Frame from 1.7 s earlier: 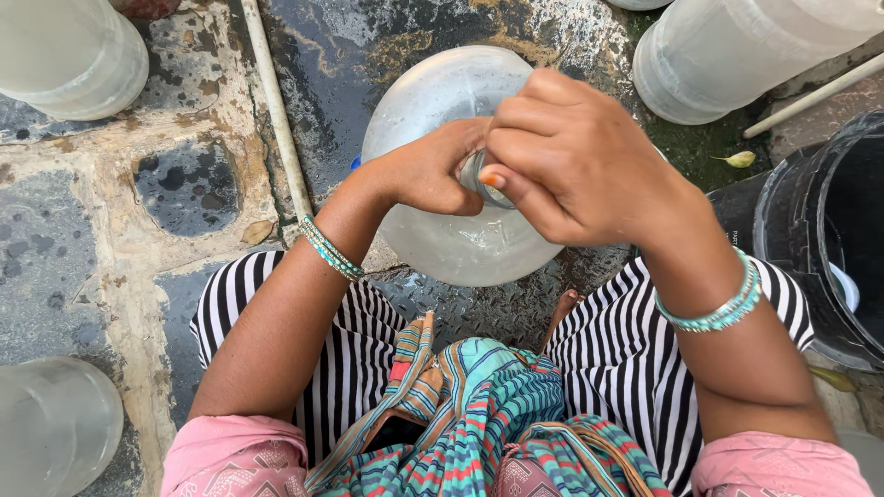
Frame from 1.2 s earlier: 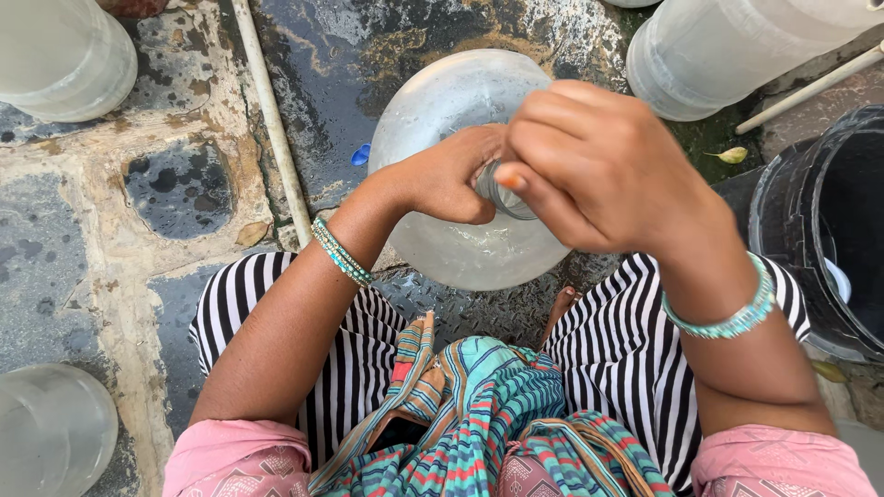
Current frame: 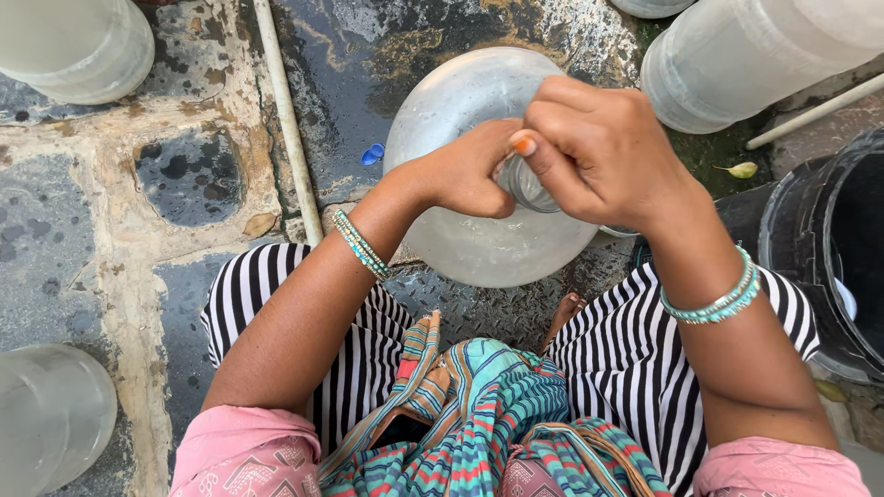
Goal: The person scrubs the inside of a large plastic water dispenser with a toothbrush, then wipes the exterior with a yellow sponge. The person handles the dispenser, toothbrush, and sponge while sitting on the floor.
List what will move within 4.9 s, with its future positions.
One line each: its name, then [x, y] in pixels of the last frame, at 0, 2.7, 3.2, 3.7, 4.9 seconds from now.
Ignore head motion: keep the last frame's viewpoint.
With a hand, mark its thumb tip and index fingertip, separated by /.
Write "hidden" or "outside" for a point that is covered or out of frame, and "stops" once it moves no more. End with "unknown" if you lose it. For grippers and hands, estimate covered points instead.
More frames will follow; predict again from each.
large clear plastic water dispenser with blue tap: [493, 167] hidden [420, 113] [386, 102] [414, 144]
yellow sponge: hidden [610, 200] [624, 178] [419, 163] [502, 75]
right hand: [518, 132]/[545, 142] [607, 200]/[617, 191] [617, 161]/[623, 159] [409, 216]/[408, 161] [565, 64]/[498, 60]

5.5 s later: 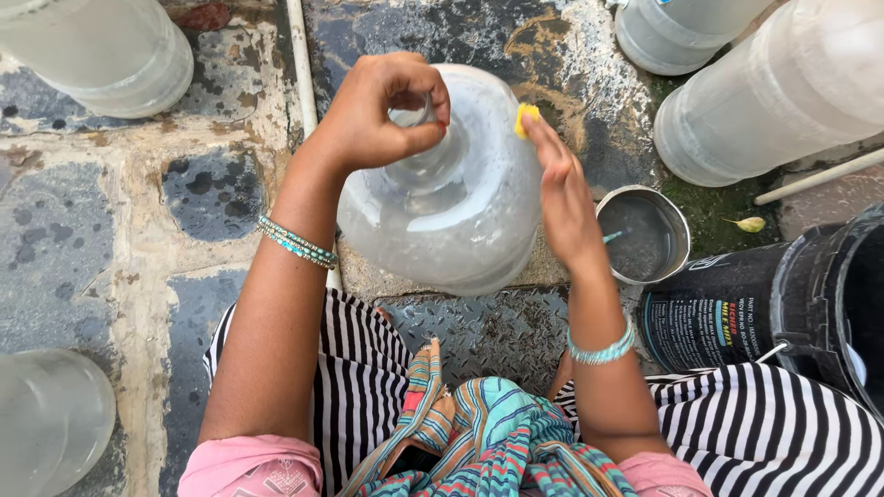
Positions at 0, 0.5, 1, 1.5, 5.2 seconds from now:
large clear plastic water dispenser with blue tap: [439, 179] [445, 182] [427, 159] [416, 162] [414, 163]
yellow sponge: [526, 120] [511, 147] [498, 170] [487, 189] [484, 170]
left hand: [432, 126]/[436, 117] [444, 125]/[443, 108] [411, 93]/[410, 88] [374, 79]/[351, 76] [308, 71]/[296, 70]
right hand: [554, 169]/[518, 123] [460, 89]/[452, 96] [478, 230]/[502, 168] [465, 260]/[495, 185] [458, 241]/[485, 176]

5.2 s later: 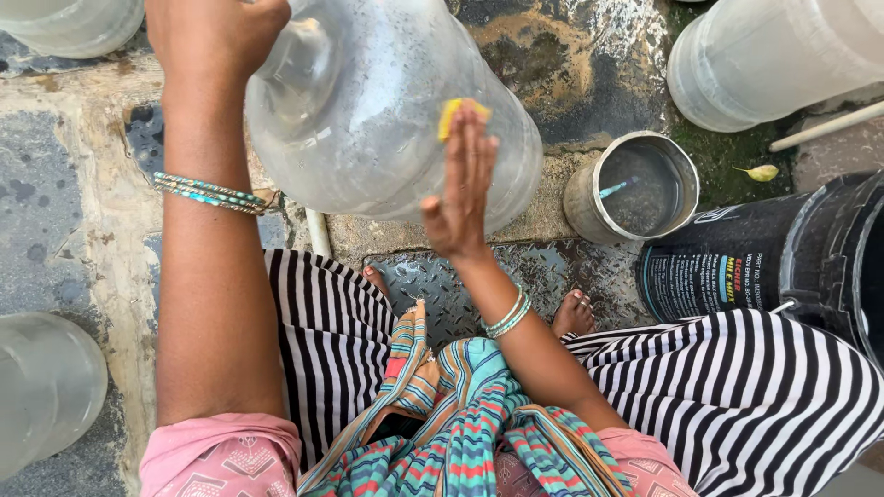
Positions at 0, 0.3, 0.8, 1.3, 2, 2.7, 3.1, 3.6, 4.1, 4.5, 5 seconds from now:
large clear plastic water dispenser with blue tap: [387, 110] [392, 103] [393, 104] [398, 102] [409, 94] [399, 91] [396, 91] [392, 102] [404, 99] stops
yellow sponge: [463, 117] [531, 139] [540, 142] [634, 149] [508, 117] [499, 114] [536, 143] [496, 139] [436, 133] [503, 71] [519, 57]
left hand: outside outside [235, 13]/outside [245, 14]/[240, 2] outside outside outside/[254, 6] outside [290, 9]/[261, 6] [329, 15]/[293, 4] [366, 13]/[337, 1]
right hand: [435, 200]/[465, 125] [538, 154]/[534, 125] [548, 146]/[547, 135] [628, 150]/[634, 148] [501, 133]/[504, 112] [499, 165]/[511, 123] [528, 151]/[541, 136] [573, 168]/[533, 176] [436, 205]/[459, 136] [503, 147]/[508, 87] [537, 104]/[524, 41]

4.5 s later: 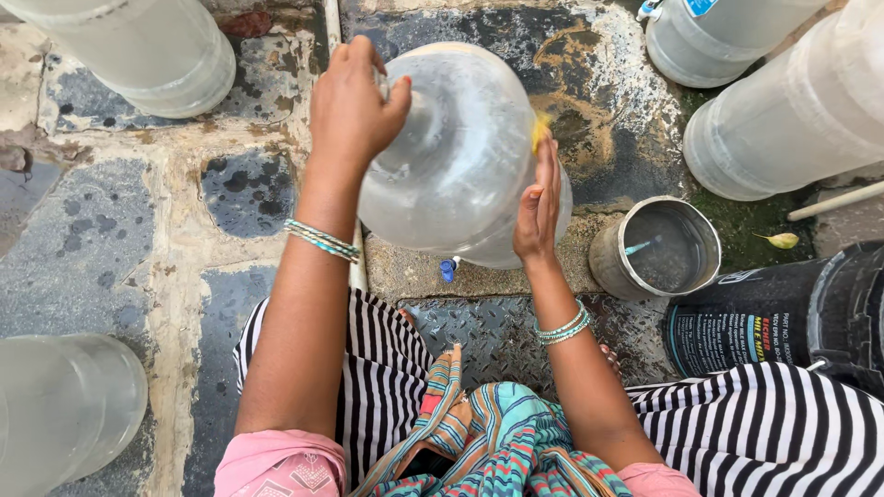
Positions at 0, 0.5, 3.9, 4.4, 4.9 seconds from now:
large clear plastic water dispenser with blue tap: [460, 152] [461, 146] hidden hidden [437, 156]
yellow sponge: [540, 131] [556, 120] [584, 225] [543, 209] [469, 181]
left hand: [400, 81]/[373, 71] [433, 81]/[411, 71] unknown
right hand: [538, 194]/[543, 145] [572, 157]/[560, 108] [583, 230]/[582, 224] [620, 211]/[585, 220] [440, 253]/[478, 177]

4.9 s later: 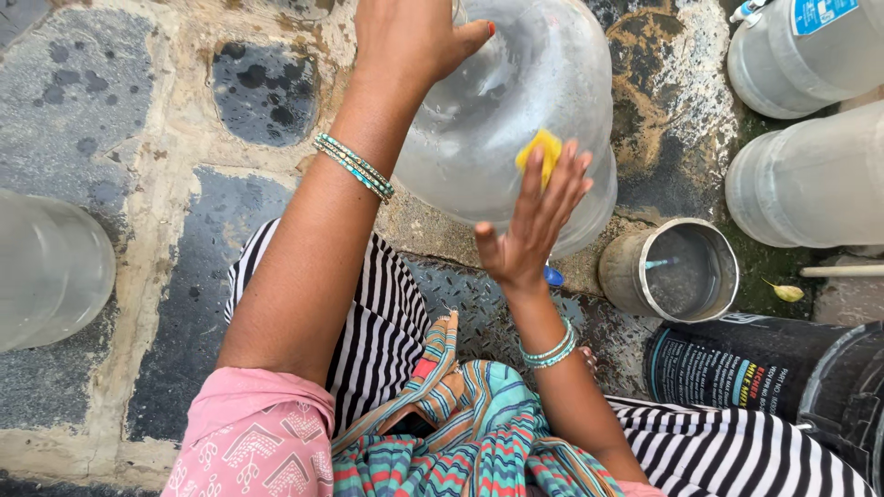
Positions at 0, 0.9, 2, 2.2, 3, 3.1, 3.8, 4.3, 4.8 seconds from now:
large clear plastic water dispenser with blue tap: [501, 117] [525, 140] [552, 131] [566, 130] [542, 129] [548, 127] [551, 123] [526, 106] [529, 101]
yellow sponge: [540, 155] [568, 37] [587, 185] [718, 213] [605, 93] [542, 157] [515, 181] [601, 144] hidden
left hand: [487, 34]/[446, 1] [522, 42]/[503, 1] [534, 48]/[513, 30] [537, 47]/[518, 30] [538, 50]/[519, 32] [535, 47]/[518, 29] [515, 39]/[502, 25] [431, 29]/[428, 19] [422, 34]/[413, 22]
right hand: [488, 227]/[549, 153] [550, 65]/[547, 32] [609, 212]/[605, 180] [720, 224]/[725, 212] [594, 134]/[621, 85] [506, 200]/[539, 135] [482, 224]/[514, 159] [608, 149]/[603, 148] [607, 167]/[609, 175]

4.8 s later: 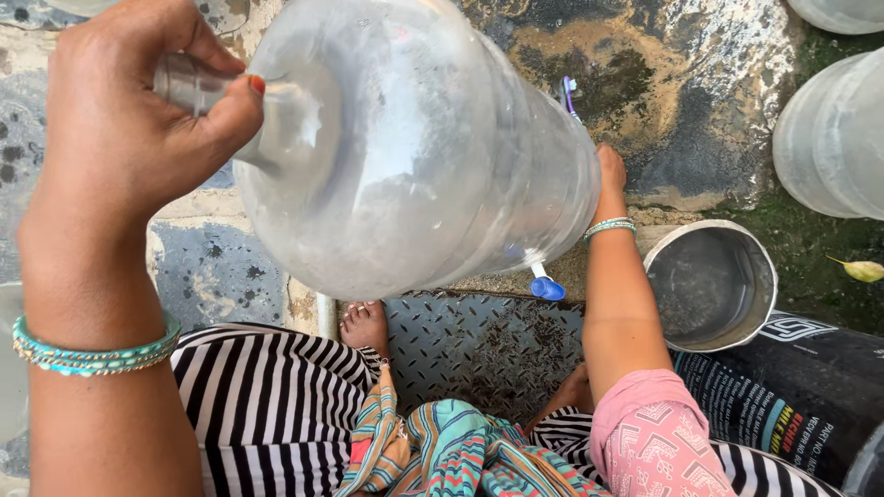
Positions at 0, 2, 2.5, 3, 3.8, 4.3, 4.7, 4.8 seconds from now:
large clear plastic water dispenser with blue tap: [407, 146] [391, 164] hidden hidden [399, 170] [389, 171] [395, 180] [394, 183]
yellow sponge: hidden [507, 170] [543, 169] [569, 169] [515, 175] [554, 205] [576, 222] [573, 228]
left hand: [226, 100]/[203, 90] [299, 66]/[273, 56] unknown
right hand: [592, 139]/[595, 147] [506, 212]/[525, 147] [588, 207]/[542, 199] [602, 161]/[575, 144] [512, 237]/[544, 170] [617, 205]/[538, 193] [603, 172]/[582, 200] [597, 170]/[577, 196]

